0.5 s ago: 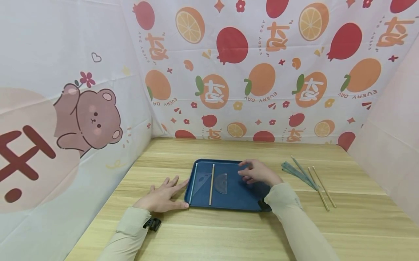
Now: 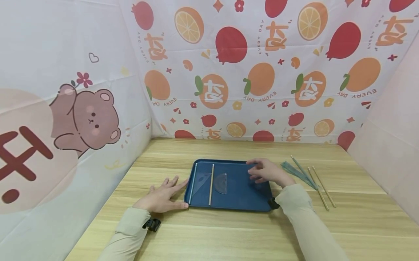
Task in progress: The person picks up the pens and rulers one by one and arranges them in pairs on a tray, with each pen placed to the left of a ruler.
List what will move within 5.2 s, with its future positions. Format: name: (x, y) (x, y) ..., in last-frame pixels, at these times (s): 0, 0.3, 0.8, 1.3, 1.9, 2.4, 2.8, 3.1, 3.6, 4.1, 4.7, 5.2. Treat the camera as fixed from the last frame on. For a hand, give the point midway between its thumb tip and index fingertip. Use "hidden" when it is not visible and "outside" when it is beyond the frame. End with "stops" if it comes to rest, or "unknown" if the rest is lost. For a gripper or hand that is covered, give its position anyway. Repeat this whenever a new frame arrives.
right hand: (237, 169) (245, 167) (264, 165) (283, 163) (306, 167) (311, 172) (310, 176) (311, 177) (312, 178) stops

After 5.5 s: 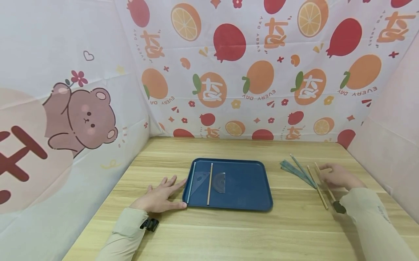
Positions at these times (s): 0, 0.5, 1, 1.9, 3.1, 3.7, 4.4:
wooden pencil: (326, 183) (321, 180) (314, 177) (294, 172) (272, 171) (263, 172) (251, 175)
right hand: (312, 173) (305, 169) (300, 166) (282, 164) (259, 162) (249, 163) (238, 165)

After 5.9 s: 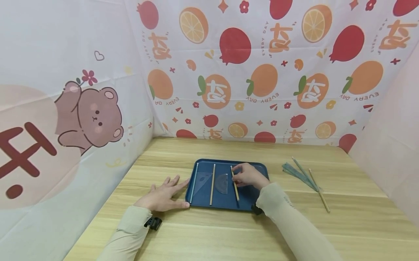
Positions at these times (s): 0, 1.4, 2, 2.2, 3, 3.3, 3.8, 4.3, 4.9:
right hand: (221, 175) (216, 177) (219, 175) (222, 174) (241, 169) (253, 168) (264, 166) (274, 166) (281, 167)

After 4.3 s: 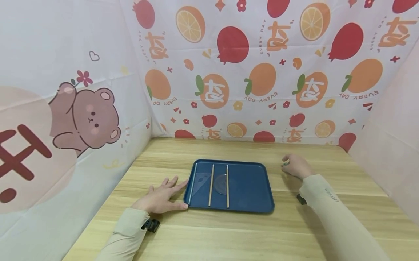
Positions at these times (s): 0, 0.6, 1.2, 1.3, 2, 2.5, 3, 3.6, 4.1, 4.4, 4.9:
clear straight ruler: hidden (297, 173) (296, 174) (296, 174) (295, 173) (293, 172) (289, 173) (282, 173) (277, 172) stops
right hand: (273, 166) (280, 167) (285, 172) (285, 172) (286, 173) (281, 173) (270, 171) (262, 165) (257, 161) stops

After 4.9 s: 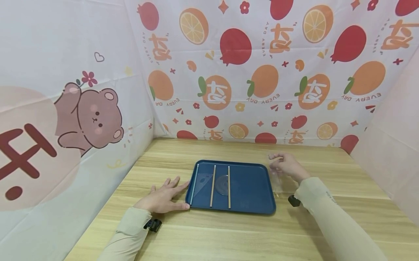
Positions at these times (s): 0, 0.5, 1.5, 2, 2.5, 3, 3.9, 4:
clear straight ruler: (276, 175) (271, 174) (257, 180) (251, 182) (243, 185) (237, 187) (235, 189) (235, 189)
right hand: (259, 163) (256, 163) (247, 167) (239, 171) (231, 175) (227, 179) (225, 181) (224, 182)

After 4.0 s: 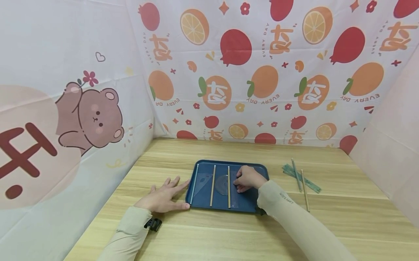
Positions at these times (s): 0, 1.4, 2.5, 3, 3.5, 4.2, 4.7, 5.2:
right hand: (224, 182) (234, 175) (257, 171) (265, 171) (274, 170) (291, 174) (295, 180) (295, 184)

